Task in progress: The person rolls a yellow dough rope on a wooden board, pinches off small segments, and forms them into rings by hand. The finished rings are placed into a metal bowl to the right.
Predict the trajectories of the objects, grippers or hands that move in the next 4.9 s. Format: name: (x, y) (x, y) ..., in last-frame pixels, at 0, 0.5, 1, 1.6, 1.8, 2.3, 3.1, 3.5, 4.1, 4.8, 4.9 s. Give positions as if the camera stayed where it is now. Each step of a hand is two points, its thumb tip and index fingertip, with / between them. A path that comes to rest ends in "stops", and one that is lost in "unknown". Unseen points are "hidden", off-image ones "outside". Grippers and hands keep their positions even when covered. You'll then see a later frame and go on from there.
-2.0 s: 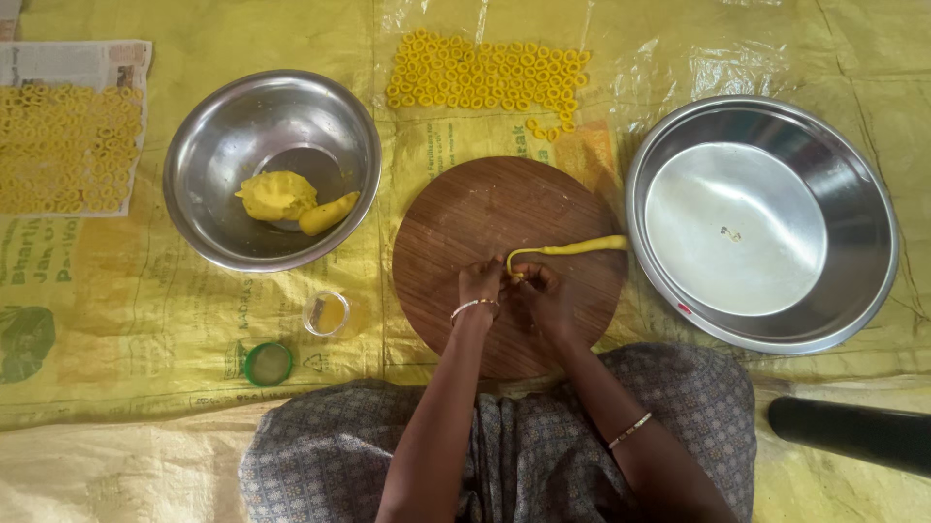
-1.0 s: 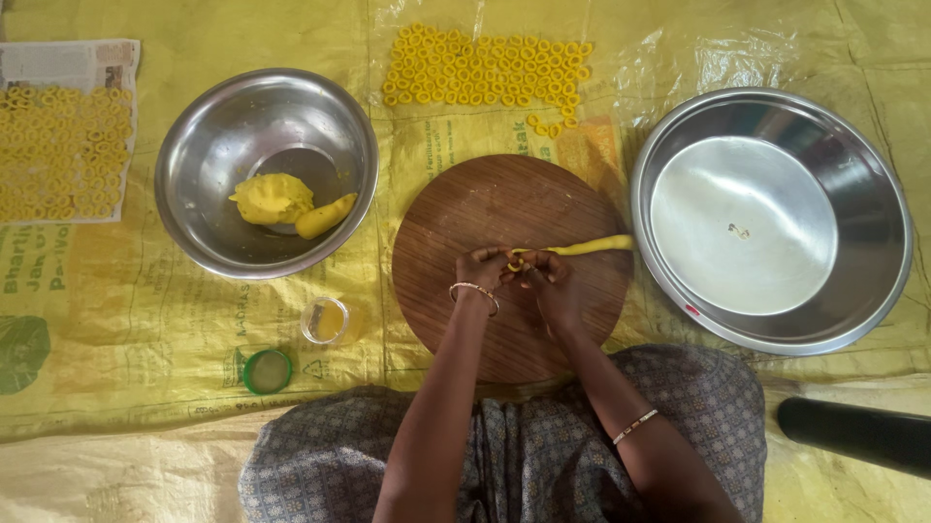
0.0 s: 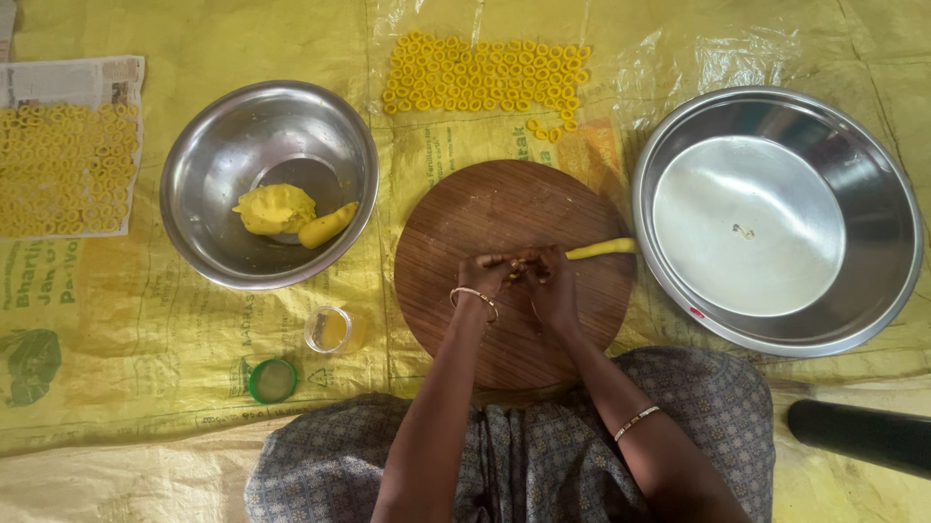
small yellow dough ring: (515, 272) hidden hidden (478, 265) (475, 265) (491, 271) (494, 275) (487, 275) (472, 273) stops
left hand: (515, 265)/(512, 263) (511, 258)/(504, 245) (508, 265)/(503, 241) (475, 257)/(477, 248) (470, 258)/(472, 252) (485, 265)/(485, 257) (489, 267)/(491, 264) (482, 265)/(480, 255) (471, 268)/(466, 251) (538, 259)/(537, 245) (536, 256)/(536, 244)
right hand: (522, 269)/(522, 257) (527, 270)/(513, 251) (522, 272)/(514, 260) (512, 274)/(509, 264) (516, 279)/(504, 262) (504, 277)/(500, 264) (505, 278)/(498, 267) (526, 268)/(518, 253) (590, 251)/(584, 241) (551, 280)/(550, 269) (549, 283)/(547, 273)

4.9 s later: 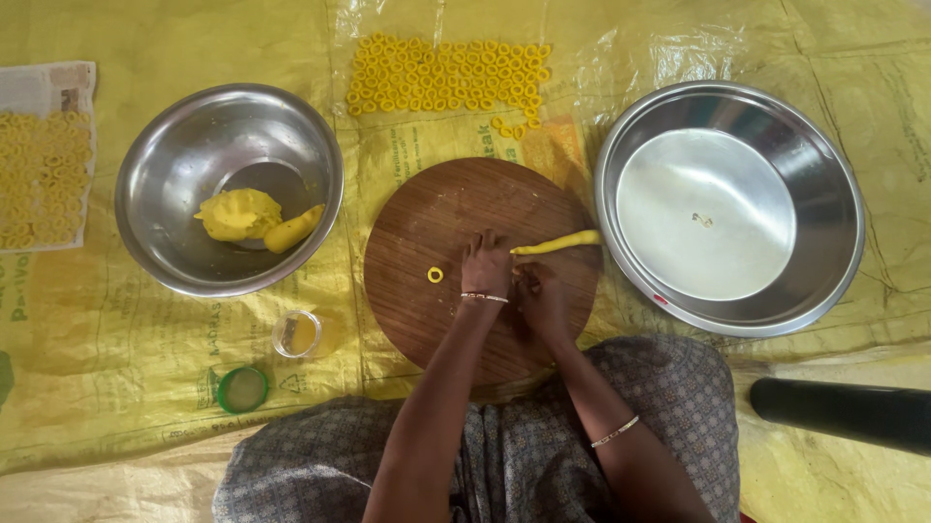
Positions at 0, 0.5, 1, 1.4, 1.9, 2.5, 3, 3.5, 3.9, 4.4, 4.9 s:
yellow dough rope: (550, 247) (550, 245) (553, 244) (553, 244) (559, 242) (561, 241) (564, 241) (572, 239) (572, 239) (572, 239) (564, 242)
left hand: (506, 254)/(505, 242) (511, 253)/(514, 238) (513, 259)/(515, 242) (517, 247)/(518, 243) (529, 248)/(525, 246) (524, 244)/(523, 243) (524, 244)/(525, 243) (530, 240)/(524, 243) (530, 242)/(526, 246) (529, 251)/(528, 248) (523, 252)/(523, 244)
right hand: (520, 281)/(517, 270) (519, 281)/(517, 269) (521, 279)/(521, 264) (519, 284)/(523, 265) (511, 277)/(526, 267) (534, 269)/(532, 261) (538, 263)/(541, 259) (539, 261)/(536, 254) (539, 262)/(537, 252) (538, 269)/(534, 252) (549, 249)/(547, 234)

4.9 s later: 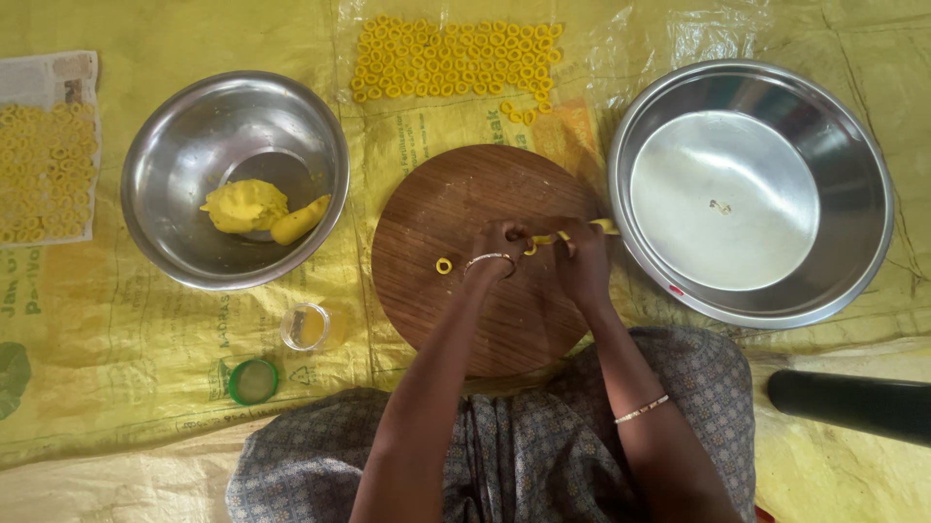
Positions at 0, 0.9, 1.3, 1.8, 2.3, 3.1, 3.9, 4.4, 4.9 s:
yellow dough rope: (572, 232) (575, 227) (555, 238) (608, 202) (550, 241) (531, 268) stops
small yellow dough ring: (529, 248) (507, 243) (473, 258) (446, 271) (443, 268) (470, 266) (479, 266) (477, 257) (486, 253)
left hand: (530, 243)/(529, 235) (503, 233)/(505, 224) (467, 249)/(472, 244) (442, 256)/(450, 256) (438, 253)/(448, 252) (466, 256)/(470, 249) (474, 259)/(477, 247) stops
right hand: (556, 240)/(554, 225) (535, 252)/(531, 224) (544, 250)/(550, 230) (610, 188)/(614, 181) (539, 264)/(526, 254) (490, 268)/(485, 261) (496, 257)/(491, 252) (491, 263)/(488, 260) (501, 256)/(501, 252)

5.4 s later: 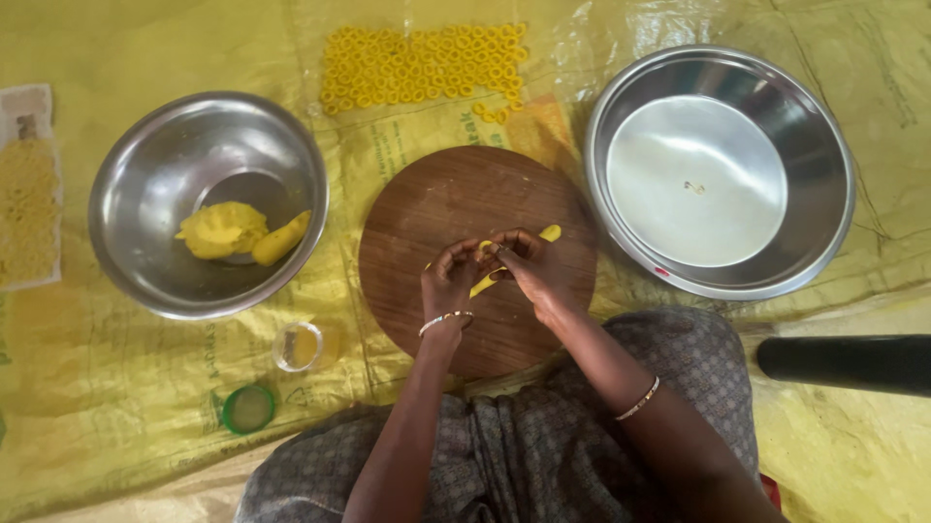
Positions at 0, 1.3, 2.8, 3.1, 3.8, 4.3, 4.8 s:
small yellow dough ring: hidden hidden (465, 251) (469, 252) (630, 204) (621, 203) (624, 200)
small yellow dough ring: (486, 247) (615, 181) stops
left hand: (476, 259)/(476, 242) (475, 249)/(475, 236) (457, 256)/(455, 247) (464, 256)/(459, 247) stops
right hand: (495, 246)/(491, 244) (630, 178)/(626, 175) (479, 265)/(470, 248) (479, 259)/(473, 250) (636, 202)/(636, 203) (635, 200)/(631, 198) (637, 201)/(628, 194)

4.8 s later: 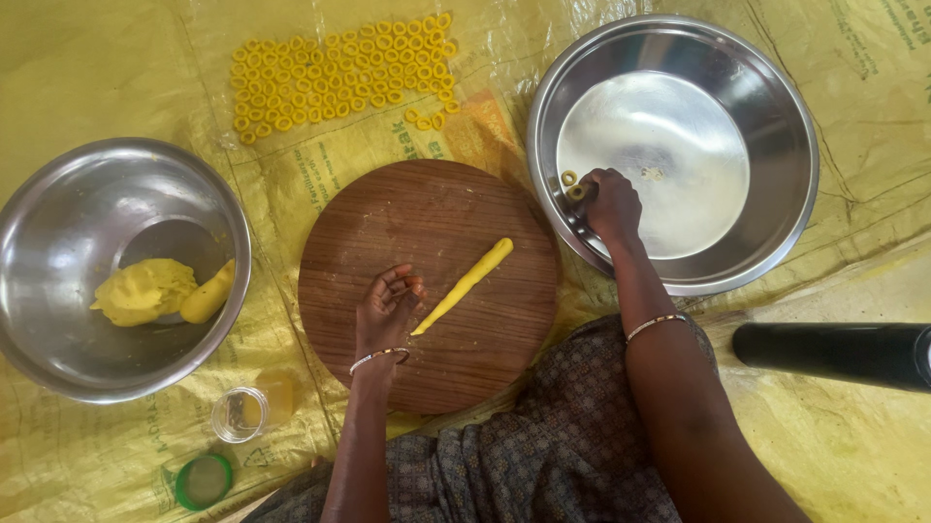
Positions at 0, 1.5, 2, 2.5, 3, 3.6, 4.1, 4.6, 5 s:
yellow dough rope: (465, 283) (465, 283) (465, 283) (465, 283) (465, 283) (465, 283) (457, 278) (433, 267) (430, 265)
small yellow dough ring: (577, 192) (574, 193) (572, 190) (573, 193) (574, 192) (564, 196) (553, 201) stops
left hand: (422, 289)/(409, 270) (420, 286)/(409, 268) (418, 289)/(408, 268) (417, 287)/(408, 266) (420, 286)/(410, 267) (406, 286)/(396, 266) (329, 355)/(317, 332) (314, 330)/(300, 319) (322, 322)/(307, 305)
right hand: (591, 191)/(582, 185) (584, 177)/(577, 165) (582, 180)/(573, 171) (592, 198)/(588, 190) (586, 192)/(582, 182) (558, 192)/(555, 184) (482, 284)/(468, 261) (451, 279)/(435, 251) (374, 338)/(370, 293)

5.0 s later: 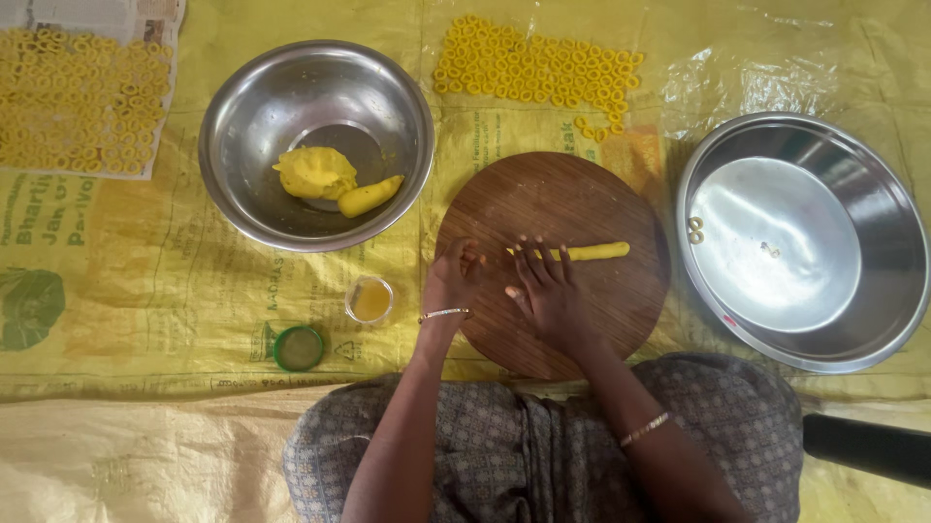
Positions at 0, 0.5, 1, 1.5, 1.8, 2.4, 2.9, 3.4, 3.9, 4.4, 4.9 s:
right hand: (510, 293)/(519, 253) (500, 266)/(507, 225) (506, 245)/(526, 221) (512, 248)/(521, 241) (515, 247)/(520, 242) (511, 254)/(520, 219) (508, 309)/(516, 266) (501, 290)/(507, 250) (501, 260)/(506, 217) (500, 295)/(511, 250) (507, 316)/(519, 269)

